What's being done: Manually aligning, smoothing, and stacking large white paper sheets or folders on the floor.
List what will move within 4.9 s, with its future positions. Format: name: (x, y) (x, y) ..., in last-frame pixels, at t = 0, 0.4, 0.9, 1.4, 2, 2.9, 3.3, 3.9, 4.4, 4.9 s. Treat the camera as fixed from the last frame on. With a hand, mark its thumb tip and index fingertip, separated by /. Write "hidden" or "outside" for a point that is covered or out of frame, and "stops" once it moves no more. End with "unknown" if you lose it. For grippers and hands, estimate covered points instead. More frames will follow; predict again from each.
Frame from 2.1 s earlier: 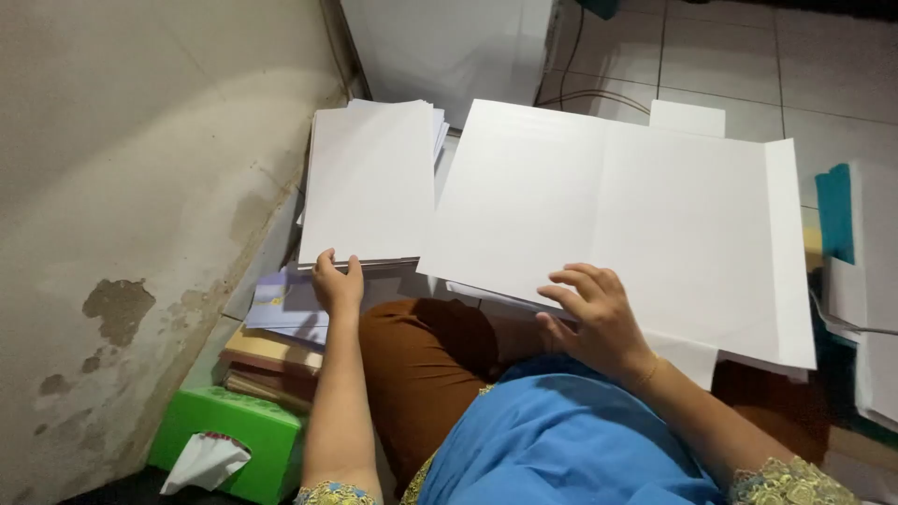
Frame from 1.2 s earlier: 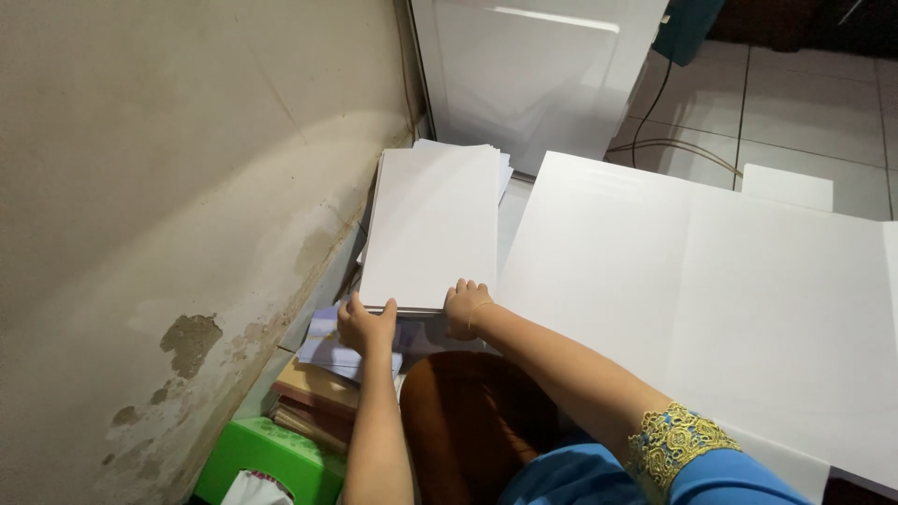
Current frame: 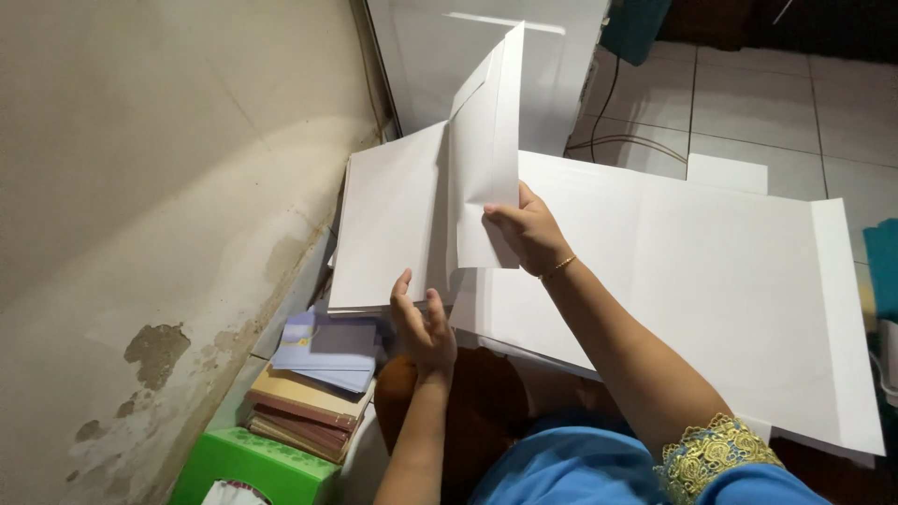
white paper folder with flaps: (452, 203) (494, 193) (667, 282) (653, 290) (650, 287) (646, 284) (643, 282) (641, 281) (624, 279) (638, 273)
left hand: (427, 294)/(408, 274) (362, 296)/(381, 307) (455, 292)/(461, 284) (464, 321)/(457, 301) (471, 325)/(459, 303) (464, 323)/(448, 300) (636, 320)/(629, 276) (708, 340)/(681, 281) (681, 321)/(674, 281) (684, 323)/(674, 281)
right hand: (485, 209)/(487, 181) (620, 243)/(618, 202) (842, 388)/(842, 361) (822, 378)/(834, 361) (806, 345)/(843, 348) (839, 352)/(854, 337) (817, 350)/(822, 326) (771, 316)/(835, 289) (773, 206)/(817, 196) (770, 348)/(812, 317)

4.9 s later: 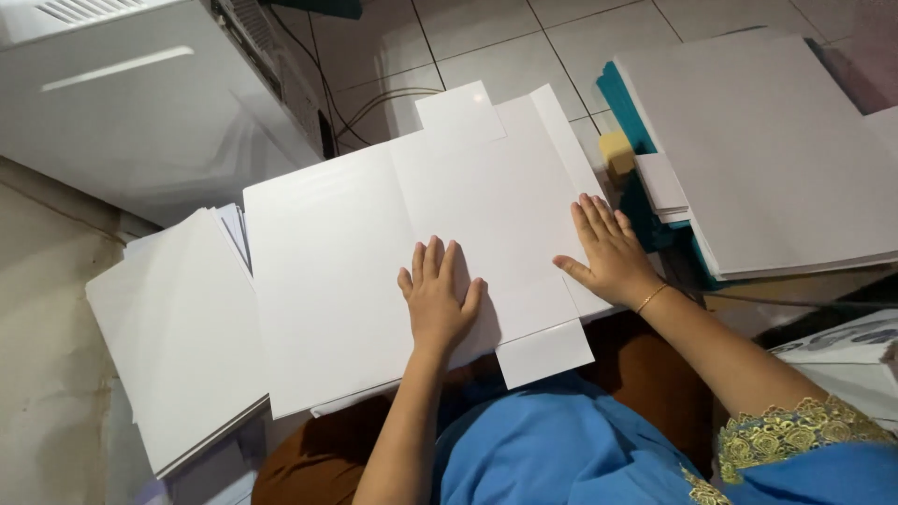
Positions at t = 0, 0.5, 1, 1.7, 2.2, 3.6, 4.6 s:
left hand: (480, 280)/(455, 244) (487, 302)/(472, 297) (527, 309)/(489, 302) (498, 344)/(512, 295) (465, 319)/(470, 285) (468, 306)/(447, 272) (459, 298)/(438, 266)
right hand: (554, 259)/(574, 208) (562, 263)/(566, 226) (560, 266)/(566, 227) (561, 265)/(565, 227) (478, 325)/(470, 291) (545, 232)/(571, 194) (524, 270)/(550, 220)

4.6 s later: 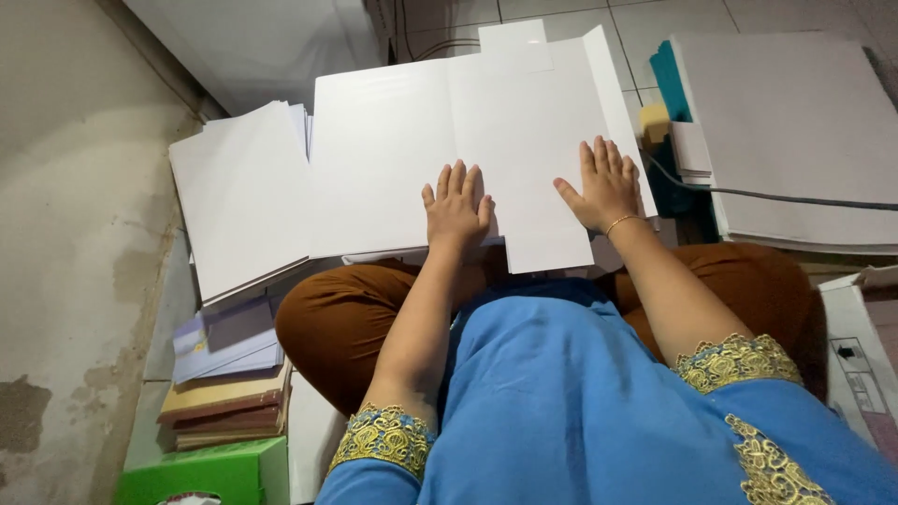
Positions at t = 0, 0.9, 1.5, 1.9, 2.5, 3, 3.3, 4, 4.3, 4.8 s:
white paper folder with flaps: (466, 149) (469, 146) (469, 146) (471, 145) (473, 165) (471, 168) (474, 159) stops
left hand: (489, 199)/(475, 170) (490, 194)/(477, 165) (491, 195)/(477, 166) (489, 197)/(475, 168) (499, 217)/(485, 182) stops
right hand: (553, 180)/(584, 145) (554, 175)/(595, 138) (557, 175)/(597, 137) (557, 175)/(596, 139) (551, 143)/(598, 112) (555, 88)/(590, 60) (577, 185)/(622, 160) (574, 205)/(606, 175) (564, 117)/(596, 90) (565, 89)/(596, 61)

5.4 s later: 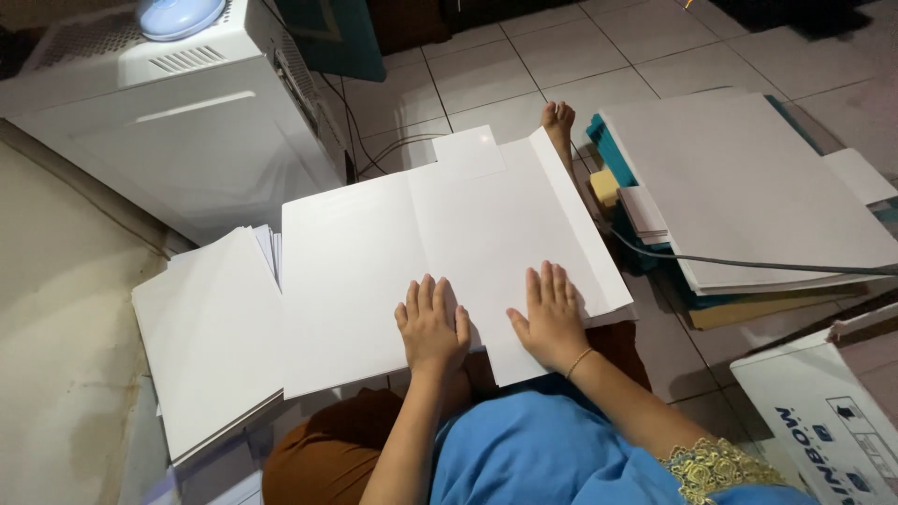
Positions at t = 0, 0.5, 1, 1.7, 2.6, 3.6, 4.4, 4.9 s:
right hand: (509, 311)/(531, 273) (513, 319)/(530, 278) (505, 189)/(527, 158) (534, 248)/(563, 217) (506, 324)/(511, 280) (519, 203)/(550, 179) (518, 205)/(538, 173) (530, 301)/(558, 265)

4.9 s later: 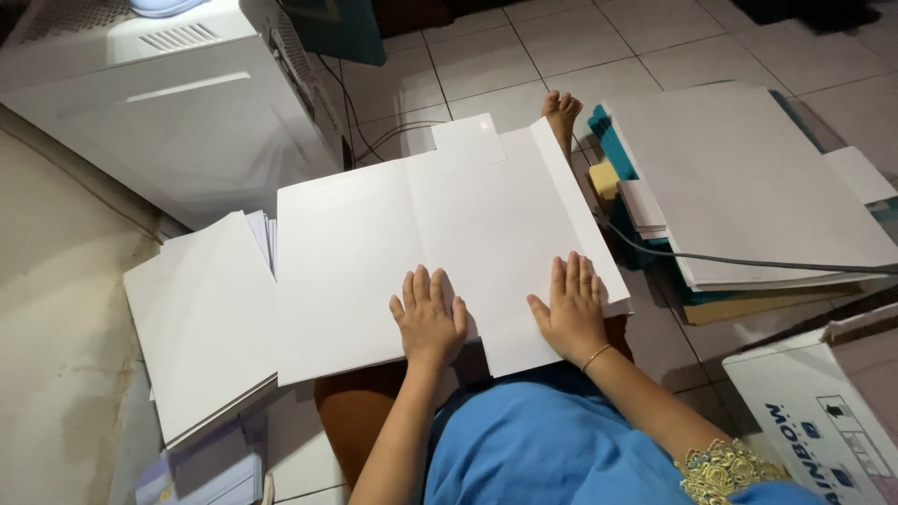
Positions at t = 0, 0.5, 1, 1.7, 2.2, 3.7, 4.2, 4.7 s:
left hand: (459, 301)/(440, 274) (462, 300)/(440, 270) (472, 289)/(436, 261) (458, 175)/(433, 154) (450, 125)/(441, 154) (463, 284)/(439, 255) (477, 311)/(442, 271) (478, 348)/(448, 276)
right hand: (529, 298)/(558, 262) (494, 355)/(477, 309) (536, 315)/(526, 293) (568, 302)/(533, 289) (557, 298)/(534, 288) (537, 318)/(526, 289) (552, 321)/(526, 282) (566, 323)/(527, 281)

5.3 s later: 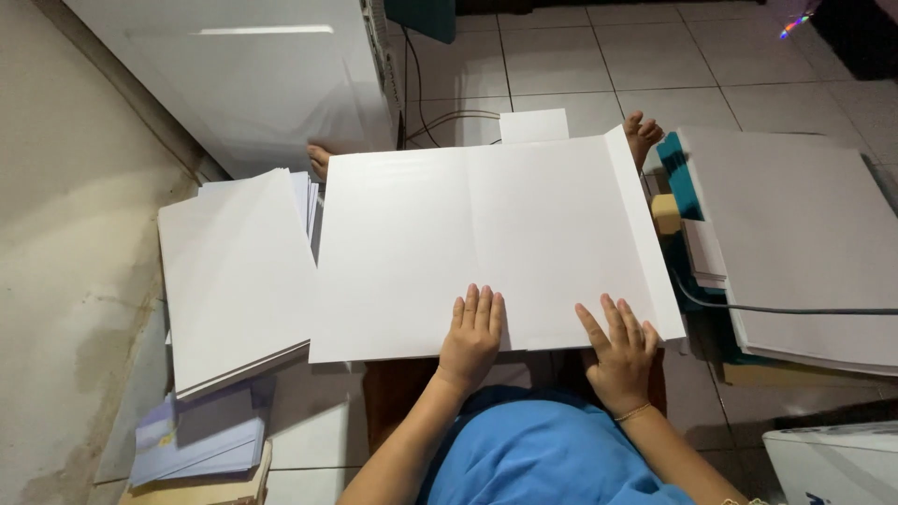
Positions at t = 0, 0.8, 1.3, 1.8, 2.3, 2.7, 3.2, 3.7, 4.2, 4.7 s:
white paper folder with flaps: (480, 245) (486, 265) (484, 271) (482, 273) (483, 267) (488, 270) (481, 272) (479, 276) (474, 280) (482, 273)
left hand: (487, 317)/(500, 296) (528, 408)/(502, 310) (522, 172)/(473, 159) (525, 177)/(498, 150) (526, 287)/(492, 247) (515, 365)/(496, 320) (506, 237)/(473, 203) (549, 173)/(503, 150) (526, 176)/(492, 151) (518, 299)/(485, 259)
right hand: (606, 342)/(576, 309) (616, 375)/(587, 330) (616, 374)/(590, 332) (611, 373)/(588, 333) (610, 378)/(587, 333) (587, 377)/(586, 333) stops

